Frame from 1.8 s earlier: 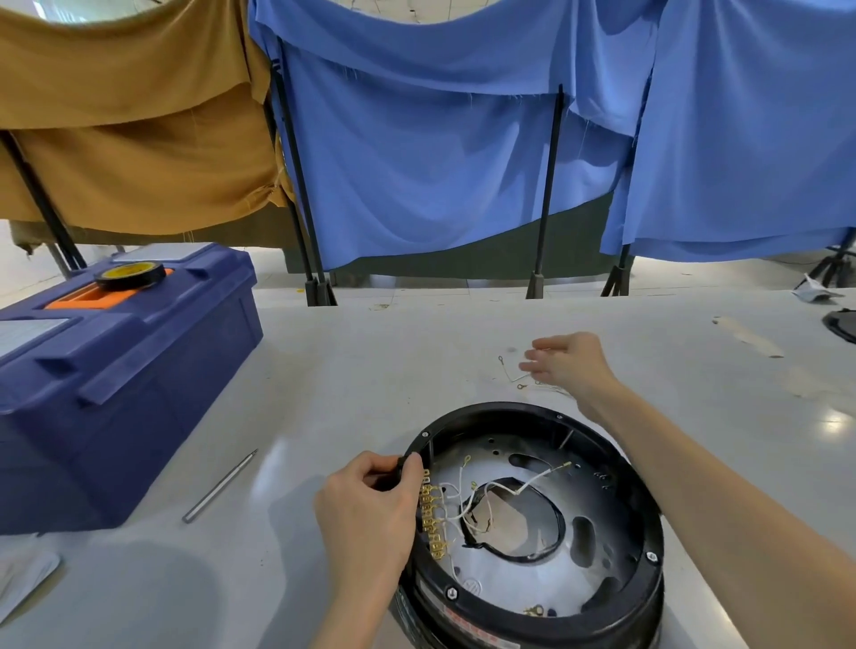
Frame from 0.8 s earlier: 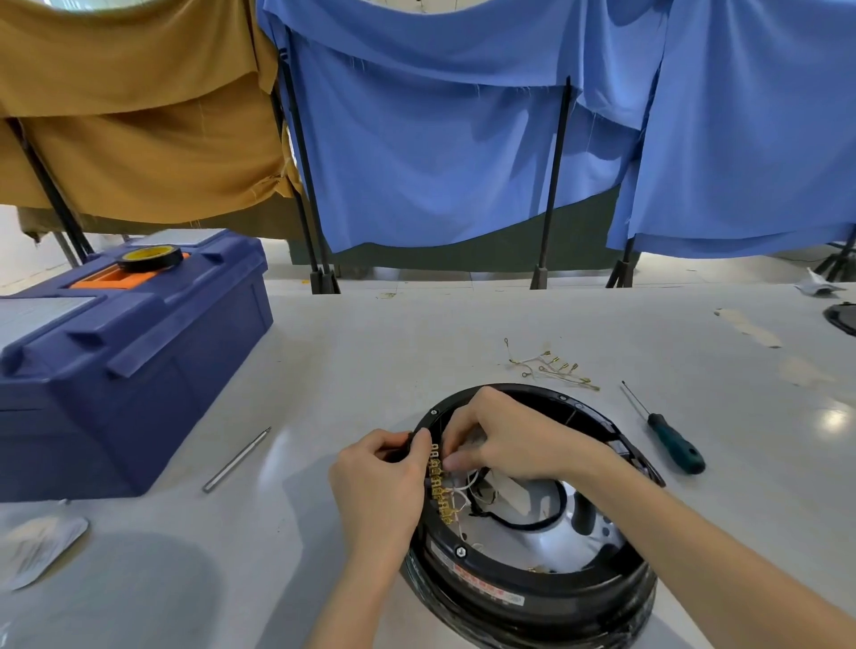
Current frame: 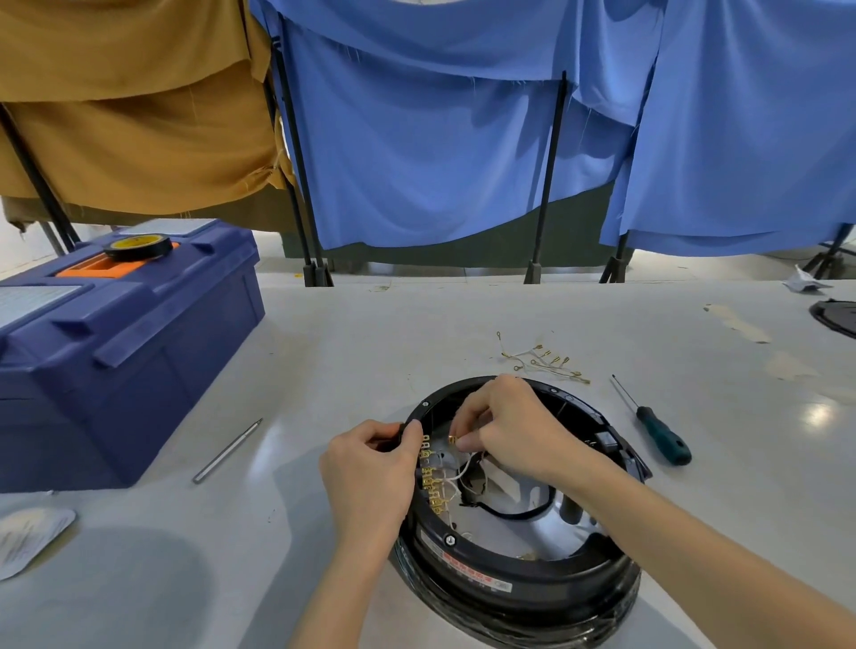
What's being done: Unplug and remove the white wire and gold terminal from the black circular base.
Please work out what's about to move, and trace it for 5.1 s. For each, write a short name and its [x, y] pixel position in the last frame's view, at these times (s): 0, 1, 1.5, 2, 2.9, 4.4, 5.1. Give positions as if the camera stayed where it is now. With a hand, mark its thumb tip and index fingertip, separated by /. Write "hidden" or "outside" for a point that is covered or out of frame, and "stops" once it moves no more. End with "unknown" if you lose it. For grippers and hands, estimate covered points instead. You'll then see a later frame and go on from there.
black circular base: [519, 503] [529, 482] [527, 491] [522, 501] stops
short white wire with gold terminals: [460, 458] [519, 353] hidden hidden hidden hidden hidden
short white wire with gold terminals: [449, 457] [449, 457] [449, 457] [449, 464] [448, 475] [444, 484] [469, 461]
left hand: [417, 416]/[417, 429] [420, 418]/[426, 410] [421, 416]/[422, 406] [424, 429]/[422, 412] [418, 427]/[410, 409] [419, 427]/[411, 411] [422, 428]/[418, 411]
right hand: [461, 445]/[460, 448] [544, 365]/[537, 353] [519, 338]/[512, 332] [442, 483]/[443, 488] [463, 473]/[469, 473] [455, 485]/[458, 493] [464, 453]/[472, 459]

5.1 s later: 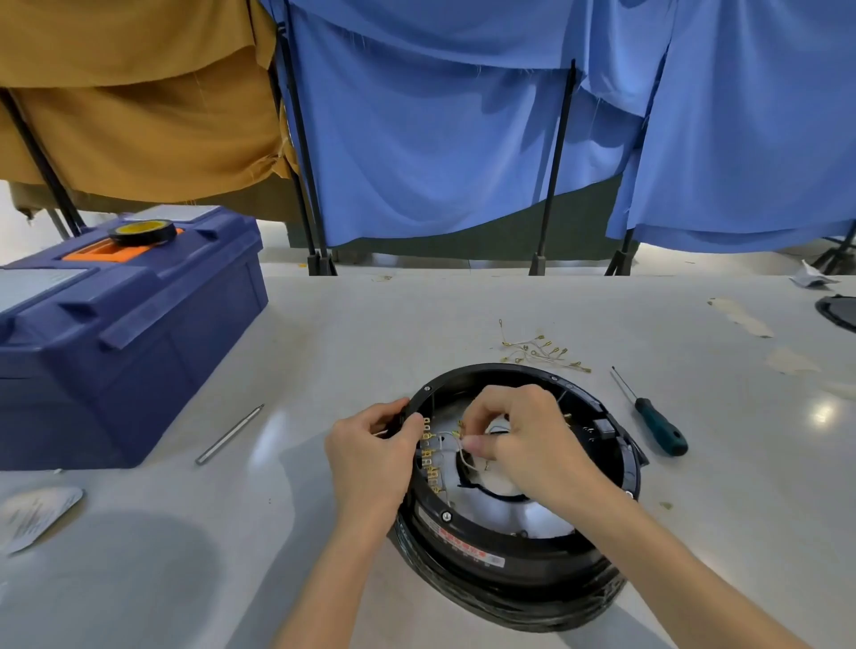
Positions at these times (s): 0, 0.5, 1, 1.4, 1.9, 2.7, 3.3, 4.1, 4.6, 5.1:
black circular base: [516, 487] [519, 477] [520, 456] [519, 467] [518, 478] [517, 483] stops
short white wire with gold terminals: [465, 447] [571, 299] [527, 345] hidden hidden hidden hidden hidden hidden hidden
long white wire with gold terminals: [502, 433] [502, 433] [502, 433] [502, 433] [502, 433] [459, 459] [464, 461] [464, 455] [467, 468] [463, 468]
left hand: [420, 414]/[416, 397] [427, 397]/[421, 375] [433, 398]/[434, 374] [432, 396]/[428, 380] [427, 406]/[429, 393] [425, 405]/[422, 388] stops
right hand: [461, 439]/[469, 444] [572, 296]/[563, 301] [541, 340]/[527, 334] [514, 321]/[508, 311] [436, 439]/[441, 439] [451, 421]/[435, 424] [451, 410]/[444, 408] [439, 447]/[435, 444] [452, 425]/[455, 431] [447, 422]/[449, 424]

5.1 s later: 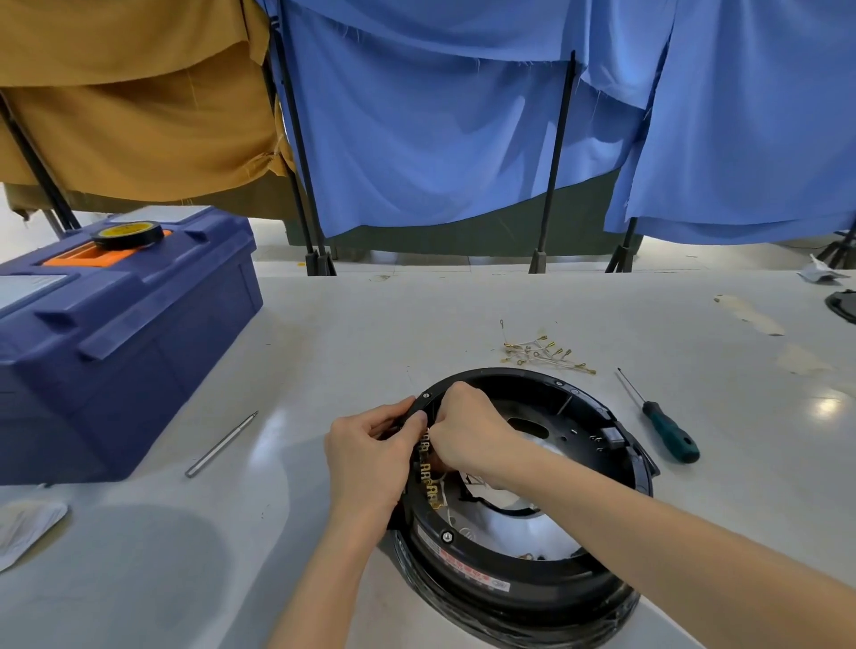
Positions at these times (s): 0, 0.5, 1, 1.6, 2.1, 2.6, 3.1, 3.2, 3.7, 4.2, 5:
long white wire with gold terminals: [464, 482] [462, 486] [454, 475] [446, 499] [449, 505] [449, 501] [453, 493] [452, 493] [515, 491] [583, 490] [467, 491]
right hand: [447, 430]/[450, 434] [448, 434]/[451, 435] [450, 461]/[449, 462] [437, 483]/[438, 481] [444, 447]/[434, 437] [451, 455]/[440, 456] [455, 474]/[454, 471] [452, 476]/[450, 474] [446, 491]/[438, 502] [455, 471]/[437, 456] [453, 444]/[460, 455]

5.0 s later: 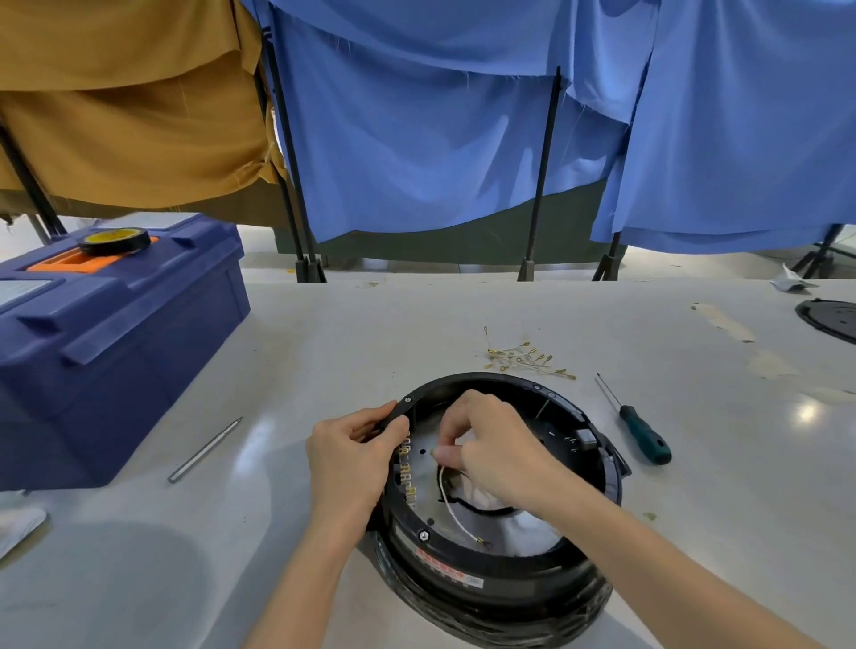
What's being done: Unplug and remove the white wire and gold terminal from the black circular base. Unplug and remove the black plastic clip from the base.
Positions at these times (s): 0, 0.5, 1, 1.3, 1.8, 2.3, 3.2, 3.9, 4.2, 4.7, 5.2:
black circular base: [498, 503] [500, 483] [502, 471] [499, 476] [499, 487] [449, 493] [440, 493] [440, 499] stops
long white wire with gold terminals: [445, 492] [543, 290] [491, 347] [496, 337] [503, 341] stops
black plastic socket clip: [586, 439] [586, 439] [586, 439] [586, 439] [586, 439] [586, 439] [586, 439] [554, 443] stops
left hand: [408, 418]/[399, 400] [410, 420]/[413, 401] [409, 415]/[409, 397] [408, 415]/[408, 396] [409, 416]/[406, 396] [428, 396]/[428, 371] [543, 420]/[538, 463] [534, 414]/[534, 451] [519, 409]/[522, 451] [528, 374]/[547, 452] [547, 416]/[537, 447]
right hand: [433, 446]/[439, 457] [536, 256]/[531, 280] [521, 348]/[517, 345] [530, 350]/[528, 344] [521, 396]/[515, 390] [511, 394]/[492, 381] [508, 387]/[483, 375] [509, 392]/[483, 381] [547, 377]/[543, 414] [512, 408]/[558, 445] [520, 429]/[529, 446]

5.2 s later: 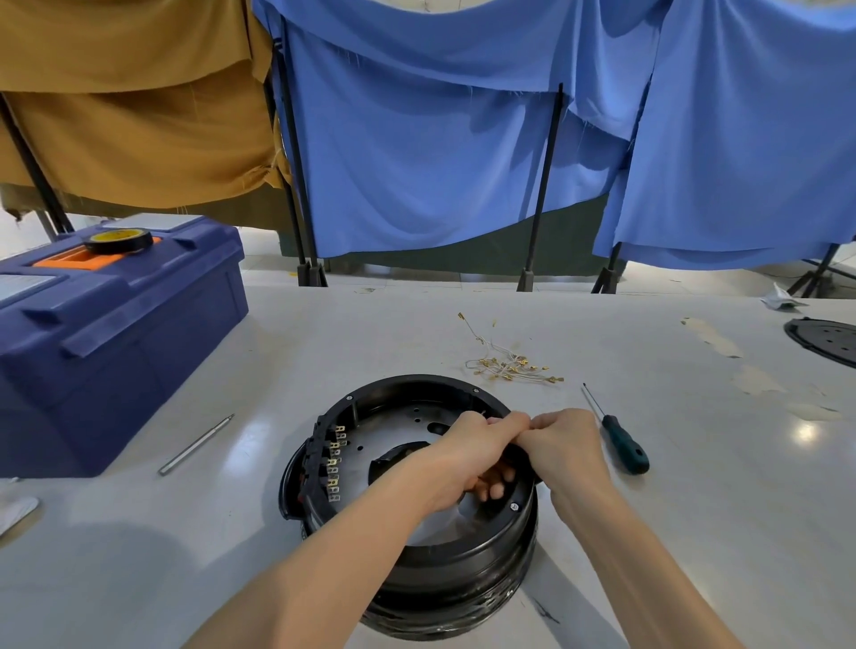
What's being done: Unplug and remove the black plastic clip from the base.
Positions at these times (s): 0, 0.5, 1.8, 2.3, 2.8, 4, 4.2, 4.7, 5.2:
black circular base: [417, 500] [416, 500] [421, 498] [419, 497] [419, 486] [437, 495] [477, 501] [506, 507] [501, 507]
black plastic socket clip: [522, 447] [521, 451] [524, 439] [527, 365] [558, 394] [533, 383] stops
black plastic switch with gold pins: [336, 434] [336, 434] [336, 434] [336, 434] [336, 434] [336, 434] [336, 434] [336, 434] [411, 441]
left hand: [527, 422]/[517, 452] [527, 417]/[518, 441] [457, 404]/[478, 372] [465, 408]/[478, 374] [461, 413]/[477, 369] [362, 391]/[387, 399] [390, 396]/[419, 400] [397, 408]/[410, 412] [390, 439]/[401, 425]
right hand: [502, 434]/[509, 450] [504, 438]/[514, 445] [496, 397]/[524, 435] [510, 328]/[542, 374] [552, 393]/[561, 400] [503, 411]/[480, 390] [538, 417]/[518, 400] [554, 372]/[540, 366] [429, 438]/[424, 452]

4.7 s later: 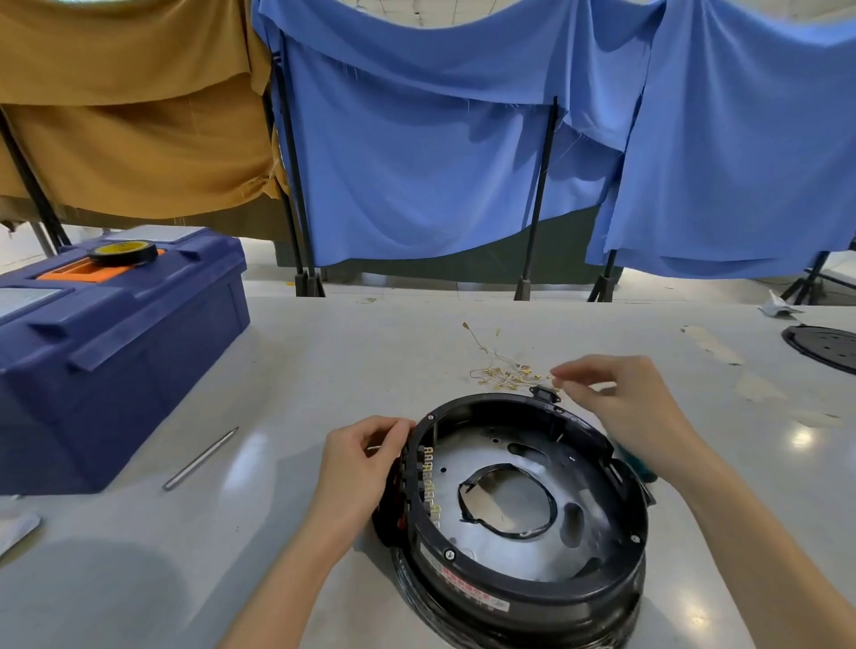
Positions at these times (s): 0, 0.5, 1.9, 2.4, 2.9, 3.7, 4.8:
black plastic switch with gold pins: [423, 455] [418, 452] [415, 455] [416, 454] [416, 453] [412, 455] [367, 435]
left hand: [406, 420]/[420, 424] [400, 452]/[412, 437] [396, 462]/[408, 436] [391, 461]/[410, 447] [391, 459]/[413, 447] [389, 459]/[411, 440] [356, 440]/[372, 424]
right hand: [563, 382]/[549, 376] [439, 450]/[435, 464] [434, 459]/[426, 470] [445, 455]/[426, 460] [448, 458]/[428, 460] [436, 446]/[434, 460] [438, 427]/[442, 435]

